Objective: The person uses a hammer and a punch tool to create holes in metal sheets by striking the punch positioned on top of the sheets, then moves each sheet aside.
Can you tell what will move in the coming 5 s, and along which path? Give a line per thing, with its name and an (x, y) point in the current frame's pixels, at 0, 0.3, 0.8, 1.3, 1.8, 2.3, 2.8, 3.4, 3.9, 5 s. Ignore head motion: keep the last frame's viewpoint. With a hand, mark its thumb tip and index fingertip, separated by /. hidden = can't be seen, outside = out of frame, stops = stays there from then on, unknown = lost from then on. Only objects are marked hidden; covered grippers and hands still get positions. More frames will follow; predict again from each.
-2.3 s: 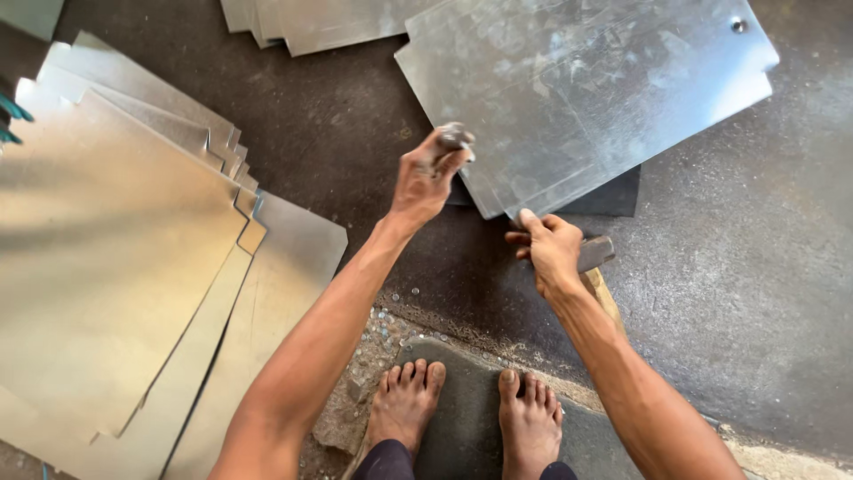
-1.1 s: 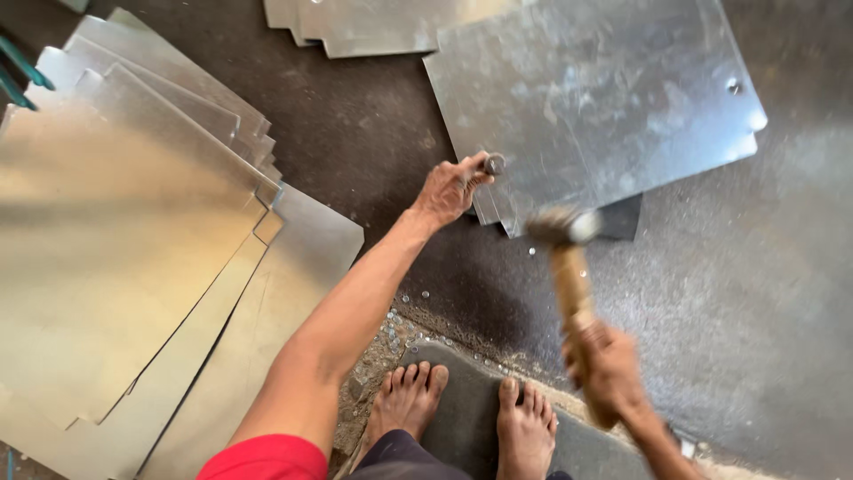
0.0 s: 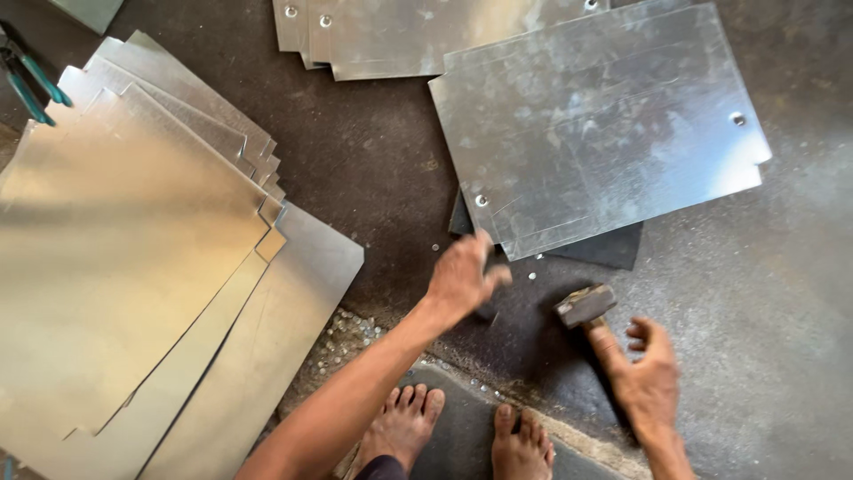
wooden-handled hammer: (600, 336) (609, 352) (553, 250) (561, 293) (756, 260) (603, 325) (581, 338) (581, 338) (581, 338) (619, 336)
steel punch: (488, 273) (442, 351) (401, 359) (465, 191) (480, 197) (475, 251) (499, 379) (499, 379) (499, 379) (530, 176)
notched metal sheet: (600, 129) (600, 129) (600, 129) (600, 129) (600, 129) (600, 129) (596, 78) (404, 41) stops
notched metal sheet: (113, 253) (113, 253) (113, 253) (113, 253) (113, 253) (113, 253) (113, 253) (116, 276) (258, 272) (360, 201)
left hand: (508, 280)/(484, 255) (461, 327)/(455, 319) (393, 339)/(405, 339) (487, 205)/(489, 192) (501, 196)/(501, 187) (489, 256)/(495, 238) (529, 166)/(531, 152) (229, 220)/(180, 214) (373, 331)/(369, 289) (524, 182)/(533, 166)
right hand: (604, 348)/(638, 339) (599, 380)/(631, 374) (551, 289)/(552, 298) (563, 328)/(560, 356) (747, 260)/(698, 258) (604, 366)/(622, 395) (647, 181)/(641, 185) (464, 275)/(472, 242) (414, 256)/(417, 251) (622, 399)/(631, 401)

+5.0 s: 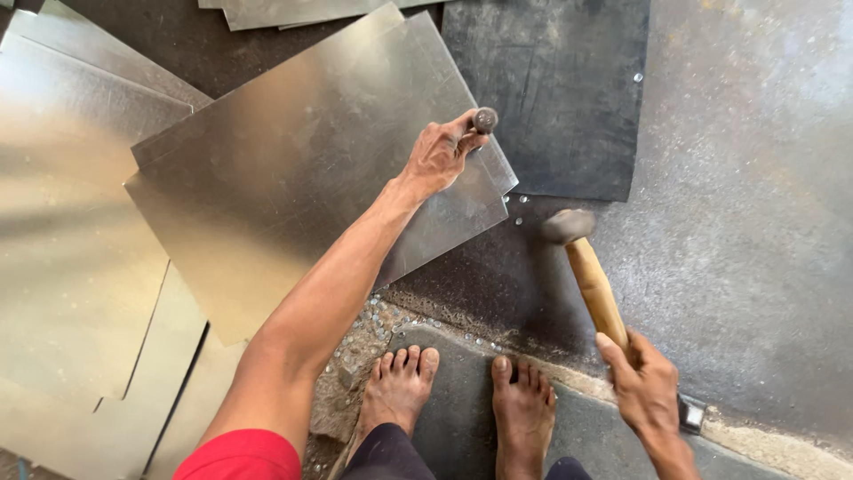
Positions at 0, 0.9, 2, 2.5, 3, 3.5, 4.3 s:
wooden-handled hammer: (593, 283) (799, 181) (603, 300) (609, 286) (617, 283) (591, 231) (587, 320)
steel punch: (480, 127) (485, 135) (375, 195) (445, 126) (471, 128) (457, 143) (444, 224)
notched metal sheet: (320, 173) (320, 173) (495, 74) (558, 90) stops
left hand: (483, 136)/(490, 117) (484, 141)/(495, 127) (374, 203)/(379, 195) (479, 135)/(479, 121) (476, 136)/(480, 121) (464, 139)/(466, 125) (454, 222)/(451, 212)
right hand: (602, 343)/(612, 344) (519, 332)/(526, 330) (709, 124)/(688, 121) (611, 324)/(640, 309) (621, 332)/(642, 320) (533, 334)/(538, 340) (585, 364)/(589, 355)

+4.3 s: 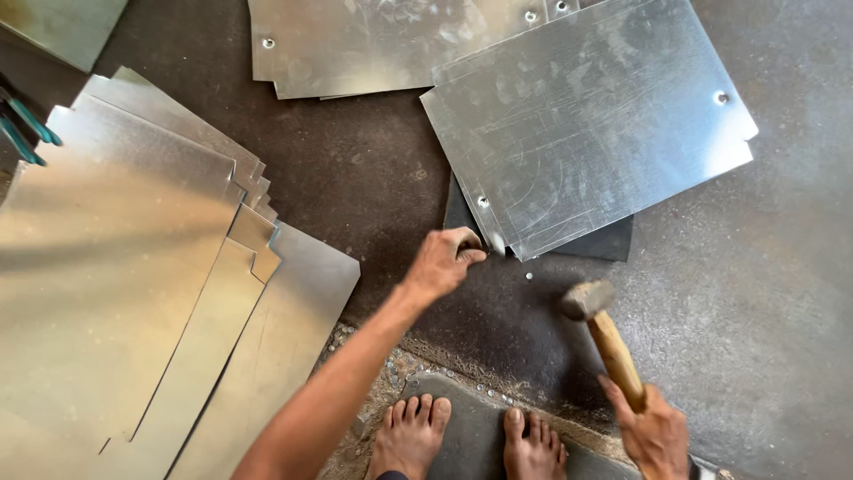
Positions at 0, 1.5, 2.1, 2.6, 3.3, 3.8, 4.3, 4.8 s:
wooden-handled hammer: (609, 344) (582, 297) (582, 297) (635, 314) (669, 203) (617, 299) (619, 341) (619, 341)
steel punch: (473, 244) (475, 353) (490, 367) (506, 154) (502, 169) (512, 191) (227, 325) (476, 193)
notched metal sheet: (93, 267) (183, 268) (343, 212) (354, 206) (354, 206) (354, 206) (354, 206) (577, 88)
left hand: (481, 245)/(477, 235) (344, 276)/(304, 238) (483, 363)/(492, 358) (513, 160)/(520, 143) (497, 176)/(508, 159) (494, 182)/(504, 175) (244, 319)/(234, 306) (468, 198)/(469, 193)
right hand: (608, 390)/(612, 381) (352, 216)/(365, 180) (505, 190)/(506, 176) (628, 362)/(667, 344) (558, 361)/(574, 363) (605, 337)/(606, 344) (509, 284)/(520, 280) (717, 157)/(710, 154)

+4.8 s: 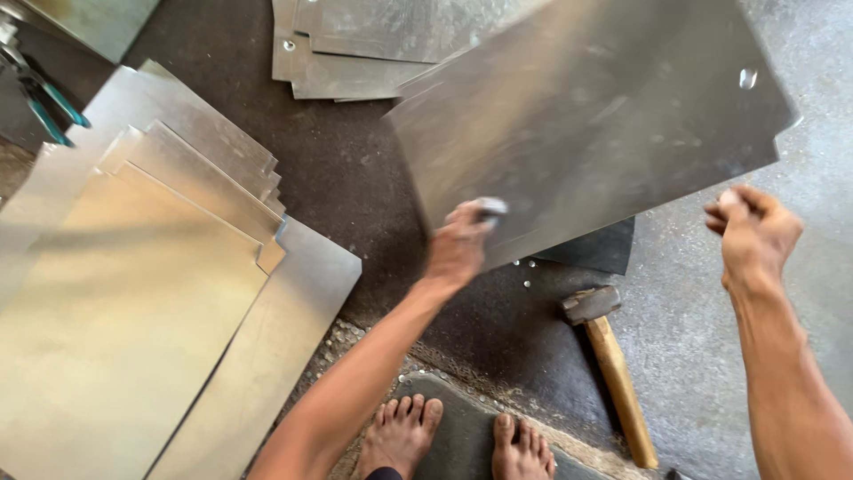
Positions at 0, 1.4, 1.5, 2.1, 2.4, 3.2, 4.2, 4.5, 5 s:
wooden-handled hammer: (610, 360) (628, 345) (632, 341) (565, 336) (579, 333) (612, 328) stops
steel punch: (485, 213) (485, 180) (486, 173) (484, 177) (485, 185) (491, 374) (491, 374) (491, 374) (506, 376)
notched metal sheet: (586, 120) (604, 141) (604, 141) (604, 141) (604, 141) (594, 147) (428, 49) stops
notched metal sheet: (113, 320) (113, 320) (113, 320) (113, 320) (113, 320) (113, 320) (172, 336) (235, 314) (397, 212)
left hand: (477, 217)/(479, 212) (489, 185)/(492, 172) (492, 179)/(495, 162) (484, 187)/(480, 164) (487, 190)/(491, 174) (478, 190)/(436, 162) (305, 265)/(261, 255) (371, 362)/(338, 291) (504, 366)/(514, 361)
right hand: (718, 192)/(712, 189) (616, 384)/(660, 379) (628, 384)/(661, 385) (576, 356)/(564, 380) (518, 410)/(536, 401) (624, 312)/(639, 307) (378, 267)/(386, 234) (374, 291)/(382, 275) (549, 209)/(552, 191)

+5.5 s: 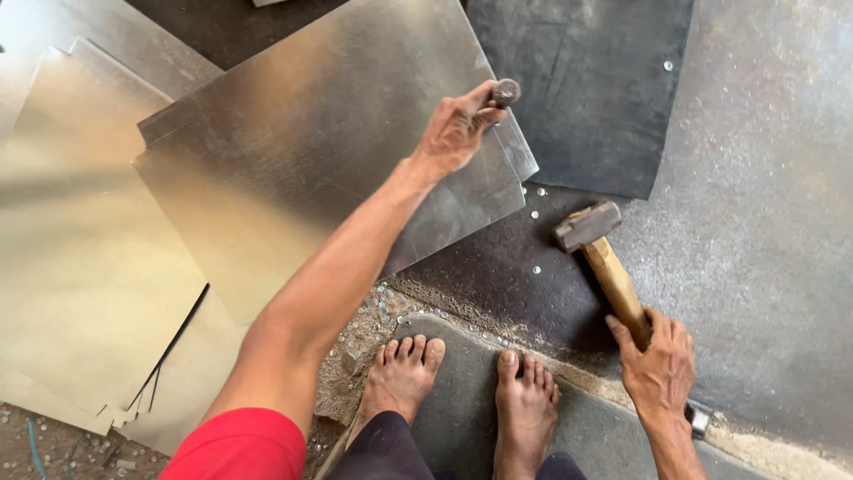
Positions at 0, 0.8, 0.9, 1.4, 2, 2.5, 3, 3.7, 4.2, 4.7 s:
wooden-handled hammer: (609, 273) (602, 283) (601, 284) (597, 290) (589, 283) (580, 275) (580, 275) (597, 289) (567, 294) (578, 286)
steel punch: (497, 100) (486, 135) (475, 124) (336, 161) (295, 231) (398, 158) (398, 65) (448, 132) (442, 141) (426, 172)
notched metal sheet: (333, 147) (333, 147) (333, 147) (333, 147) (402, 128) (562, 65) (579, 29) (582, 73) stops
left hand: (500, 109)/(509, 93) (482, 136)/(496, 118) (487, 137)/(496, 120) (362, 165)/(363, 164) (309, 234)/(304, 217) (414, 162)/(413, 165) (451, 97)/(426, 89) (464, 134)/(469, 118) (461, 140)/(466, 127) (471, 168)/(477, 155)
right hand: (606, 321)/(645, 310) (500, 365)/(525, 358) (500, 347)/(520, 340) (593, 328)/(614, 338) (557, 190)/(554, 197) (551, 261)/(546, 252) (424, 233)/(430, 199) (590, 329)/(625, 321) (577, 324)/(561, 336) (493, 375)/(521, 365)

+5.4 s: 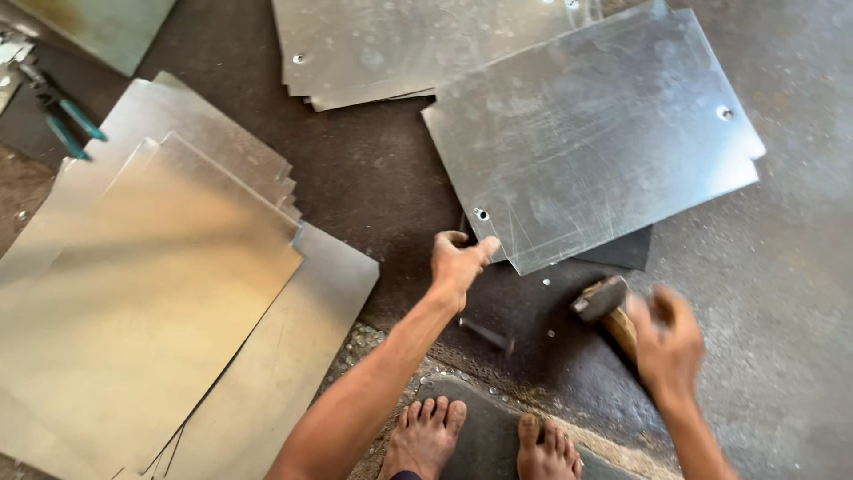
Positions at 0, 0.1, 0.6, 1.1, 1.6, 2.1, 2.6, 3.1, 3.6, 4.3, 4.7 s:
wooden-handled hammer: (618, 327) (618, 327) (618, 327) (618, 327) (618, 327) (618, 327) (641, 331) (605, 336) (590, 247) (606, 333) (606, 333)
steel punch: (486, 335) (486, 335) (486, 335) (486, 335) (486, 335) (513, 292) (542, 162) (529, 184) (527, 194) (257, 304) (261, 287)
notched metal sheet: (593, 140) (585, 132) (469, 37) (436, 67) stops
notched metal sheet: (140, 300) (140, 300) (140, 300) (156, 306) (254, 275) (376, 216) stops
left hand: (496, 246)/(472, 238) (498, 232)/(480, 238) (316, 93)/(322, 125) (330, 257)/(286, 242) (389, 334)/(373, 292) (521, 318)/(524, 309) (533, 178)/(535, 165) (522, 185)/(531, 176) (534, 198)/(539, 187) (270, 302)/(258, 289) (272, 289)/(264, 285)
right hand: (633, 305)/(658, 294) (624, 241)/(640, 243) (521, 167)/(526, 153) (382, 243)/(389, 214) (411, 260)/(405, 242) (590, 244)/(594, 224) (650, 370)/(673, 366) (603, 381)/(597, 392) (547, 402)/(560, 397) (513, 267)/(526, 260) (486, 258)/(488, 269)

